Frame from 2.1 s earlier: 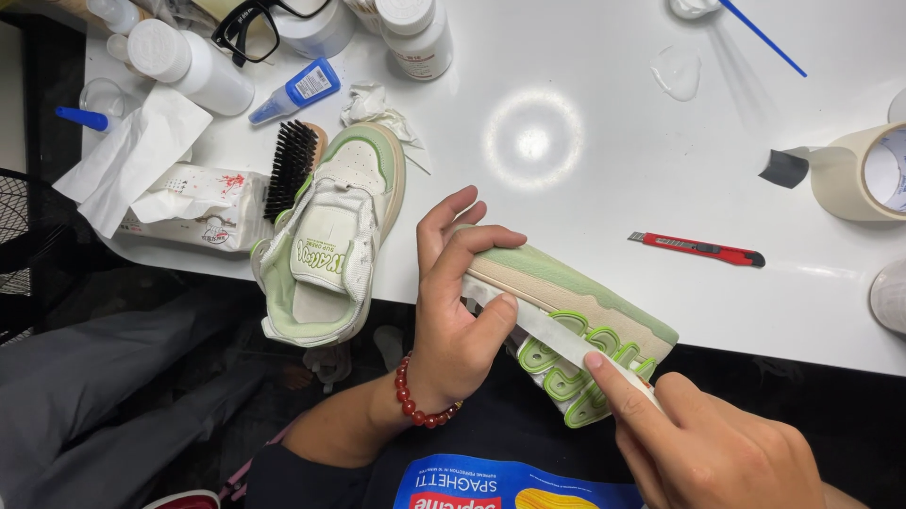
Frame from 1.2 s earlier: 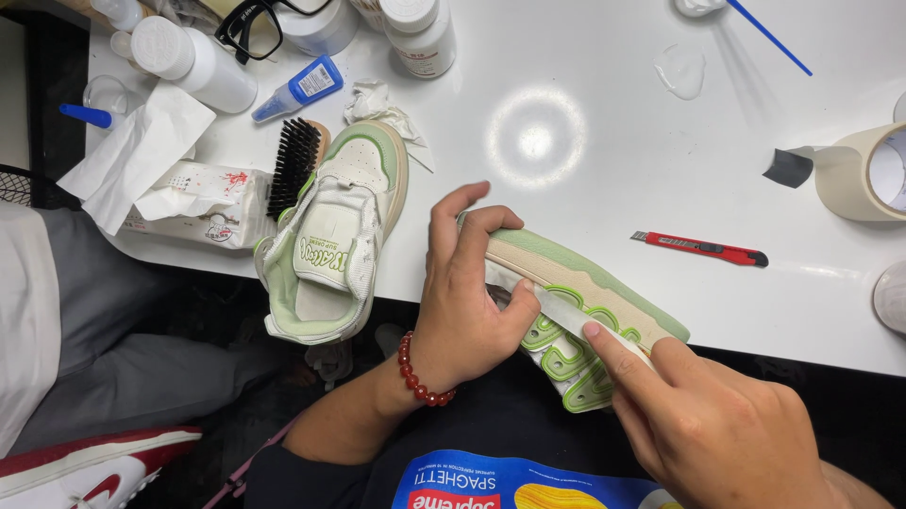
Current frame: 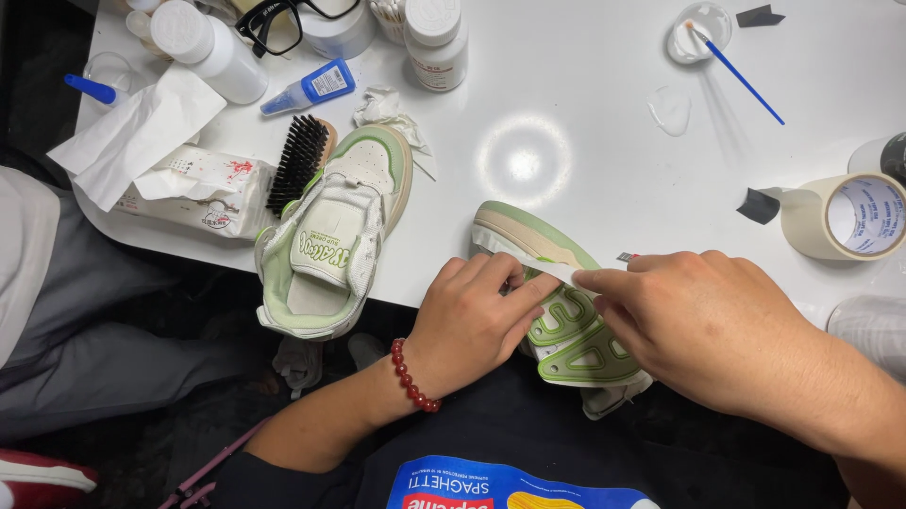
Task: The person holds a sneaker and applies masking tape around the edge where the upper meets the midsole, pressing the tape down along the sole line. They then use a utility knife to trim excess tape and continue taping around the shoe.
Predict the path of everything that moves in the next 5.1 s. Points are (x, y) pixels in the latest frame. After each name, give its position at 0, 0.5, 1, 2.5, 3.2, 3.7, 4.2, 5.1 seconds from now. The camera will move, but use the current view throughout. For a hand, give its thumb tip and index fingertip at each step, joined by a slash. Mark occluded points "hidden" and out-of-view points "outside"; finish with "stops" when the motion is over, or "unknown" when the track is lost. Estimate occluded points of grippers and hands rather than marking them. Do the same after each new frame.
green and white sneaker: (559, 305) (554, 306) (551, 303) (509, 301) (526, 308) (532, 298) (532, 297) (539, 307)
narrow masking tape roll: hidden hidden hidden hidden hidden (626, 417) (614, 444) (597, 449)
left hand: (539, 313)/(557, 280) (541, 309)/(537, 287) (536, 298)/(537, 285) (525, 330)/(555, 336) (501, 328)/(479, 291) (530, 347)/(524, 328) (532, 323)/(528, 309) (529, 327)/(534, 286)
right hand: (598, 304)/(581, 280) (593, 305)/(575, 289) (601, 323)/(577, 273) (593, 393)/(569, 338) (579, 422)/(554, 365) (625, 418)/(602, 359) (605, 430)/(587, 360) (580, 411)/(568, 351)

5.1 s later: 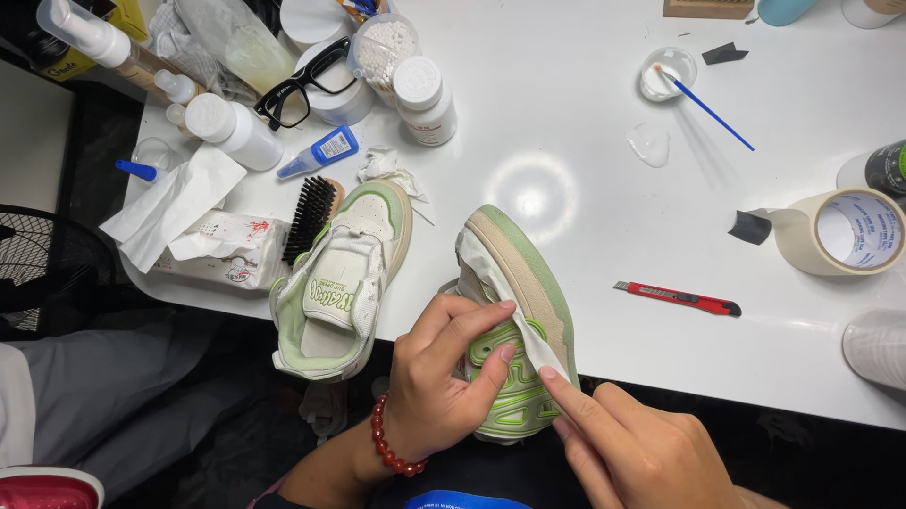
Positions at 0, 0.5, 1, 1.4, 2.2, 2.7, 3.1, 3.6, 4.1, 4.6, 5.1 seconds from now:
green and white sneaker: (515, 322) (499, 321) (490, 317) (471, 315) (493, 329) (497, 328) (498, 325) stops
narrow masking tape roll: (582, 462) (575, 465) (553, 427) (566, 435) (588, 448) (557, 420) (555, 414) (558, 420) (515, 429) (509, 415) (505, 414)
red utility knife: (679, 298) (679, 298) (679, 298) (679, 298) (679, 298) (679, 298) (679, 298) (679, 298) (679, 298) (672, 280) (625, 328)
left hand: (509, 343)/(507, 302) (509, 334)/(486, 322) (479, 329)/(481, 308) (460, 288)/(473, 219) (502, 320)/(502, 235) (496, 324)/(490, 226) (504, 316)/(482, 217) (512, 321)/(487, 219) (514, 328)/(497, 219) (524, 359)/(494, 220) (537, 361)/(498, 227)
right hand: (569, 425)/(551, 366) (581, 453)/(562, 389) (557, 429)/(540, 372) (547, 428)/(525, 376) (576, 472)/(554, 421) (540, 458)/(525, 396) (532, 457)/(520, 393) (515, 464)/(501, 401) (524, 498)/(510, 408) (658, 286)/(667, 267) (628, 346)/(619, 326)

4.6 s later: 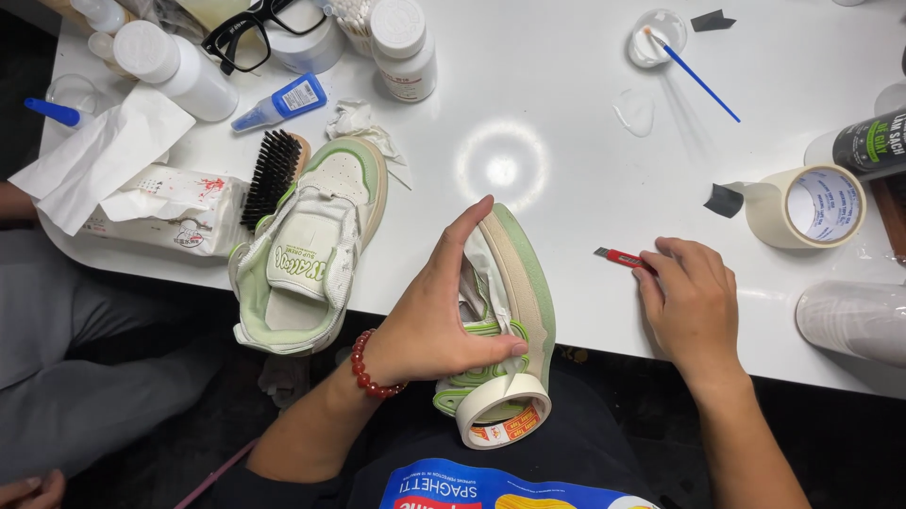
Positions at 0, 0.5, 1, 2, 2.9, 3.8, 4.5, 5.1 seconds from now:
green and white sneaker: (498, 308) (495, 314) (497, 316) (498, 308) (499, 295) (481, 289) (483, 292) (489, 296)
narrow masking tape roll: (503, 411) (500, 411) (510, 413) (506, 407) (506, 399) (532, 394) stops
red utility knife: (651, 267) (614, 319) (649, 419) (621, 289) (617, 271) (598, 255) (600, 262) (593, 284)
left hand: (516, 351)/(486, 203) (530, 353)/(493, 212) (540, 358)/(487, 216) (543, 355)/(491, 211) (525, 330)/(490, 320) (512, 351)/(523, 326) (518, 361)/(526, 351) (527, 376)/(530, 361)
right hand: (638, 273)/(648, 255) (626, 338)/(622, 318) (592, 400)/(607, 374) (576, 302)/(576, 312) (583, 259)/(574, 291) (562, 247)/(561, 277) (559, 244)/(563, 272) (547, 284)/(557, 294)

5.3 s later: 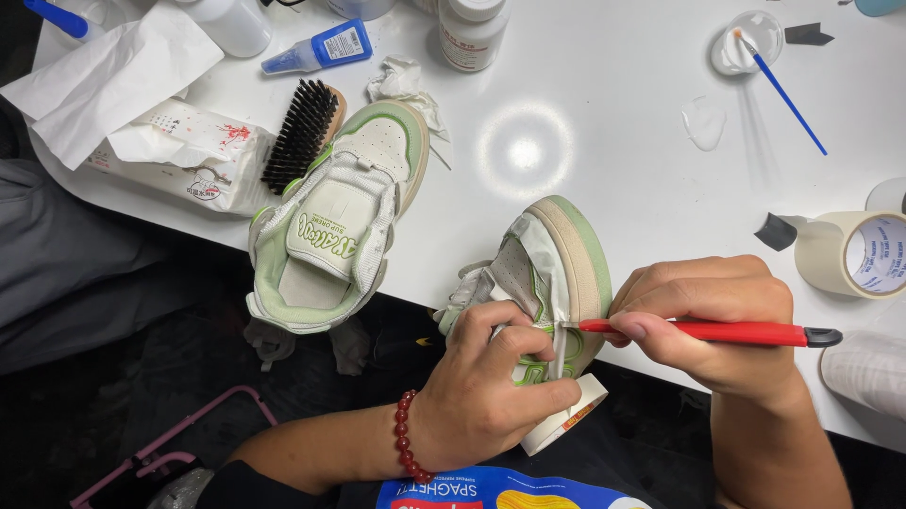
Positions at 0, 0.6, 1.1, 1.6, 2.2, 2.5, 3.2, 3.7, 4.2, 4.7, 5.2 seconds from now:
green and white sneaker: (535, 303) (531, 308) (535, 308) (532, 308) (534, 311) (535, 310) (536, 313) (540, 312) (542, 309) (557, 312) (551, 306)
narrow masking tape roll: (563, 413) (564, 416) (565, 417) (565, 415) (565, 421) (564, 423) (563, 425) (565, 428) (563, 432) (571, 434) (571, 429)
red utility knife: (704, 331) (688, 345) (705, 332) (693, 331) (696, 333) (697, 336) (696, 342) (703, 338) (770, 308) (657, 241) (646, 253)
left hand: (559, 395)/(570, 392) (561, 402)/(572, 405) (546, 402)/(563, 414) (553, 402)/(567, 407) (545, 409)/(567, 422) (551, 408)/(567, 422) (550, 412)/(568, 427) (548, 412)/(565, 423) (551, 417)/(561, 425) (557, 433)/(560, 422) (552, 432)/(561, 416)
right hand: (628, 316)/(630, 327) (608, 355)/(608, 340) (634, 320)/(635, 335) (629, 321)/(621, 331) (624, 321)/(627, 338) (628, 323)/(628, 339) (622, 325)/(624, 339) (633, 325)/(633, 337) (840, 330)/(726, 273) (625, 245)/(609, 193) (595, 318)/(606, 205)

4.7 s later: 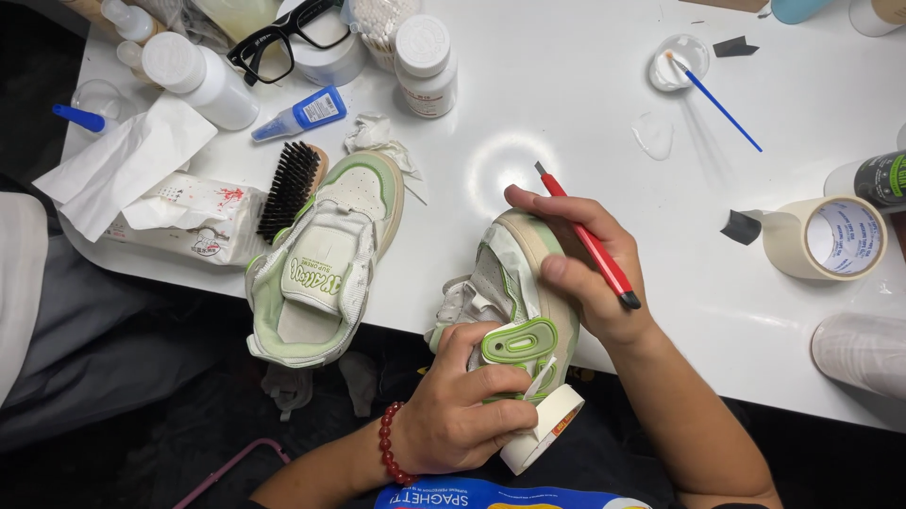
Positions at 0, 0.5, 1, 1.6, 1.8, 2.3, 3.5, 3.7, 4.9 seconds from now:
green and white sneaker: (512, 314) (506, 309) (517, 313) (523, 338) (523, 340) (521, 342) (511, 335) (507, 335) (499, 345)
narrow masking tape roll: (542, 428) (541, 424) (540, 438) (438, 251) (450, 221) (455, 210) (506, 207) (506, 204) (499, 228)
red utility knife: (589, 236) (579, 248) (607, 235) (617, 254) (616, 256) (616, 260) (587, 252) (585, 260) (616, 382)
left hand: (531, 430)/(529, 417) (525, 429)/(529, 411) (514, 427)/(512, 417) (415, 247)/(412, 241) (431, 231)/(425, 222) (435, 220)/(434, 201) (525, 266)/(492, 203) (518, 269)/(490, 206) (480, 278)/(485, 225)
right hand: (560, 243)/(543, 199) (545, 314)/(536, 210) (564, 295)/(563, 199) (564, 303)/(576, 217) (561, 299)/(574, 220) (578, 324)/(567, 221) (541, 271)/(544, 221) (540, 308)/(540, 219) (531, 368)/(582, 335)

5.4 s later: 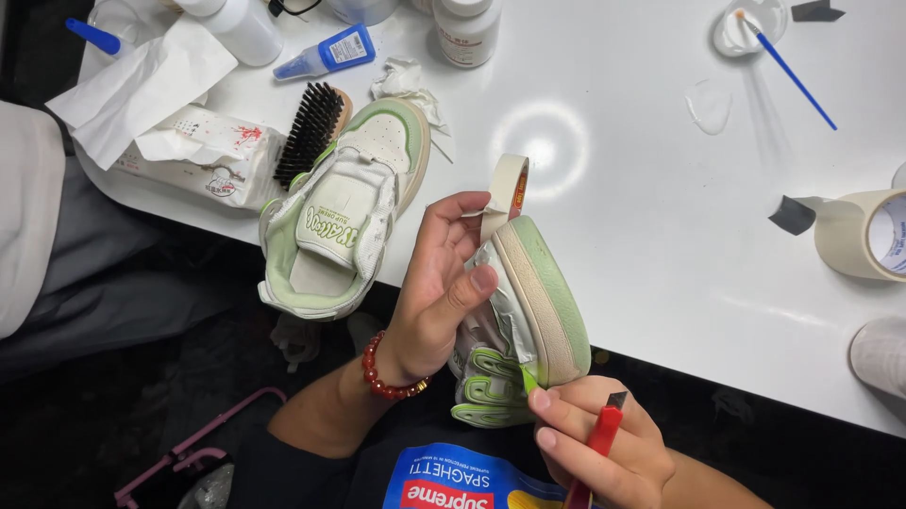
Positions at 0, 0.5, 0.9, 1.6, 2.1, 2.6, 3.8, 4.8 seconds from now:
green and white sneaker: (518, 325) (521, 328) (510, 319) (496, 310) (499, 310) (529, 312) (536, 295) (593, 269)
narrow masking tape roll: (507, 195) (504, 199) (485, 188) (483, 187) (491, 187) (505, 186) (496, 171) (521, 186)
red utility knife: (595, 455) (607, 461) (612, 415) (546, 425) (552, 429) (625, 395) (637, 398) (687, 349)
left hand: (490, 274)/(489, 197) (476, 266)/(484, 196) (468, 229)/(471, 187) (458, 210)/(473, 182) (461, 213)/(482, 180) (499, 214)/(501, 180) (506, 188)/(490, 161) (526, 274)/(504, 201)
right hand: (541, 412)/(556, 416) (543, 415)/(573, 430) (542, 372)/(575, 377) (491, 404)/(501, 400) (508, 400)/(507, 396) (545, 360)/(589, 363) (566, 362)/(607, 376) (650, 329)/(660, 315)

